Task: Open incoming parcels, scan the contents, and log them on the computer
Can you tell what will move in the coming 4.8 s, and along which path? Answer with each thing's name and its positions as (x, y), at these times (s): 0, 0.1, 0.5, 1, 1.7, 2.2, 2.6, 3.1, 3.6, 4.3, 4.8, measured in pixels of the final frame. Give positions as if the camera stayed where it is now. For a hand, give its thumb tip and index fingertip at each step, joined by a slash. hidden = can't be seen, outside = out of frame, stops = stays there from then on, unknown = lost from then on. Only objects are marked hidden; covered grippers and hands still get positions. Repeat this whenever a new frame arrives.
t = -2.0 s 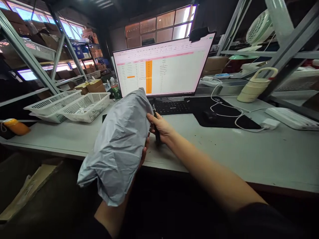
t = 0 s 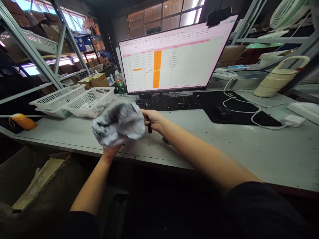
grey plastic mailer bag: (120, 123) (117, 116) (123, 122) (124, 118) (129, 126) (137, 140) (137, 144) (127, 144) (126, 150) (145, 151) (136, 148)
black utility knife: (149, 125) (150, 125) (146, 120) (148, 117) (142, 88) (146, 95) (151, 102) (176, 94) (143, 128) (159, 126) (165, 130)
left hand: (123, 132)/(117, 124) (108, 120)/(106, 114) (111, 119)/(97, 111) (114, 115)/(109, 111) (118, 107)/(120, 106) (124, 105)/(123, 108) (120, 110)/(118, 114) (113, 103)/(114, 103) (120, 112)/(125, 103) (125, 114)/(121, 124) (119, 117)/(120, 120)
right hand: (136, 108)/(140, 111) (137, 107)/(139, 111) (135, 119)/(138, 118) (138, 119)/(142, 119) (126, 97)/(120, 80) (121, 104)/(121, 102) (135, 101)/(150, 104) (151, 92)/(149, 92) (135, 136)/(141, 137) (146, 128)/(153, 133) (153, 130)/(156, 133)

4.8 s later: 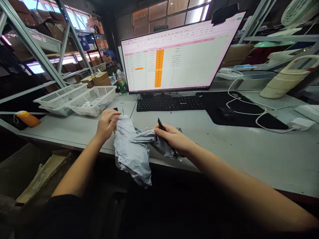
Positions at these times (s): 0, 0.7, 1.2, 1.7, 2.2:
grey plastic mailer bag: (135, 147) (141, 151) (134, 146) (139, 138) (150, 159)
black utility knife: (163, 130) (156, 138) (173, 151) (197, 140) (222, 135)
left hand: (118, 116)/(120, 119) (141, 129)/(128, 136) (108, 123)/(102, 133) unknown
right hand: (152, 129)/(155, 133) (141, 141)/(148, 146) (164, 152)/(173, 159) (184, 129)/(185, 129) (215, 136)/(215, 130)

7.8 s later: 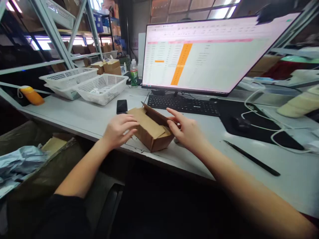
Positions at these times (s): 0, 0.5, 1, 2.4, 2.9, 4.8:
small cardboard box: (151, 128) (152, 131) (157, 129) (148, 118) (116, 76) hidden
grey barcode scanner: (199, 145) (199, 145) (199, 145) (199, 145) (199, 145) (189, 140)
left hand: (134, 130)/(137, 125) (146, 147)/(140, 140) (144, 134)/(147, 124) (125, 114)/(132, 116) (91, 95)/(113, 88) (75, 116)/(73, 105)
right hand: (166, 124)/(165, 110) (177, 122)/(167, 120) (164, 141)/(161, 130) (173, 125)/(172, 124) (166, 103)/(158, 105) (188, 140)/(194, 126)

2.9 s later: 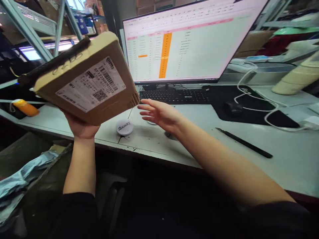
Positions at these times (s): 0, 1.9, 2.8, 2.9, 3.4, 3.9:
grey barcode scanner: (172, 135) (177, 133) (174, 111) (174, 110) (166, 111) (161, 108)
round white tin: (124, 128) (124, 128) (129, 110) (129, 110) (133, 113) (136, 115)
left hand: (63, 104)/(89, 93) (62, 124)/(59, 113) (122, 101)/(132, 100) (121, 102)/(131, 101) (126, 103)/(137, 103) (128, 105)/(141, 104)
right hand: (145, 100)/(139, 102) (175, 133)/(181, 118) (169, 114)/(173, 97) (169, 114)/(173, 97) (164, 116)/(167, 97) (161, 116)/(164, 91)

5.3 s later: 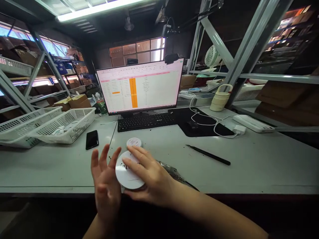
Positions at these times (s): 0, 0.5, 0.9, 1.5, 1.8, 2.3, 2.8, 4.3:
round white tin: (130, 172) (130, 187) (129, 191) (125, 189) (127, 185) (134, 186) (135, 195) (139, 193)
round white tin lid: (131, 170) (136, 186) (135, 190) (129, 188) (131, 183) (138, 186) (146, 197) (161, 153)
white printed paper liner: hidden hidden hidden hidden hidden hidden (134, 194) (150, 182)
right hand: (124, 192)/(121, 159) (123, 223)/(123, 175) (123, 219)/(119, 184) (132, 218)/(115, 192) (136, 210)/(116, 191) (142, 202)/(125, 197) (154, 204)/(144, 217) (159, 184)/(158, 187)

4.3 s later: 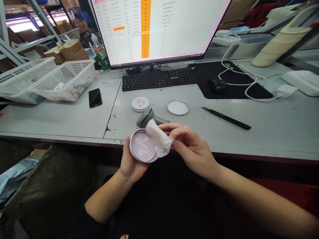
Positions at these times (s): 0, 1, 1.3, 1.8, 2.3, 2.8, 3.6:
round white tin: (144, 146) (145, 147) (145, 148) (140, 150) (134, 145) (146, 153) (148, 150)
round white tin lid: (178, 108) (178, 108) (178, 108) (178, 108) (179, 103) (149, 151) (153, 150)
white printed paper liner: (159, 137) (147, 148) (146, 148) (140, 150) (134, 145) hidden hidden
left hand: (129, 134)/(147, 132) (131, 134)/(149, 135) (134, 136)/(150, 136) (128, 134)/(148, 134) (119, 133)/(133, 129) (131, 134)/(149, 133) (149, 157)/(159, 135)
right hand: (169, 140)/(168, 143) (156, 156)/(149, 153) (153, 154)/(144, 156) (168, 128)/(160, 114) (173, 119)/(178, 87) (144, 168)/(131, 134) (154, 174)/(142, 133)

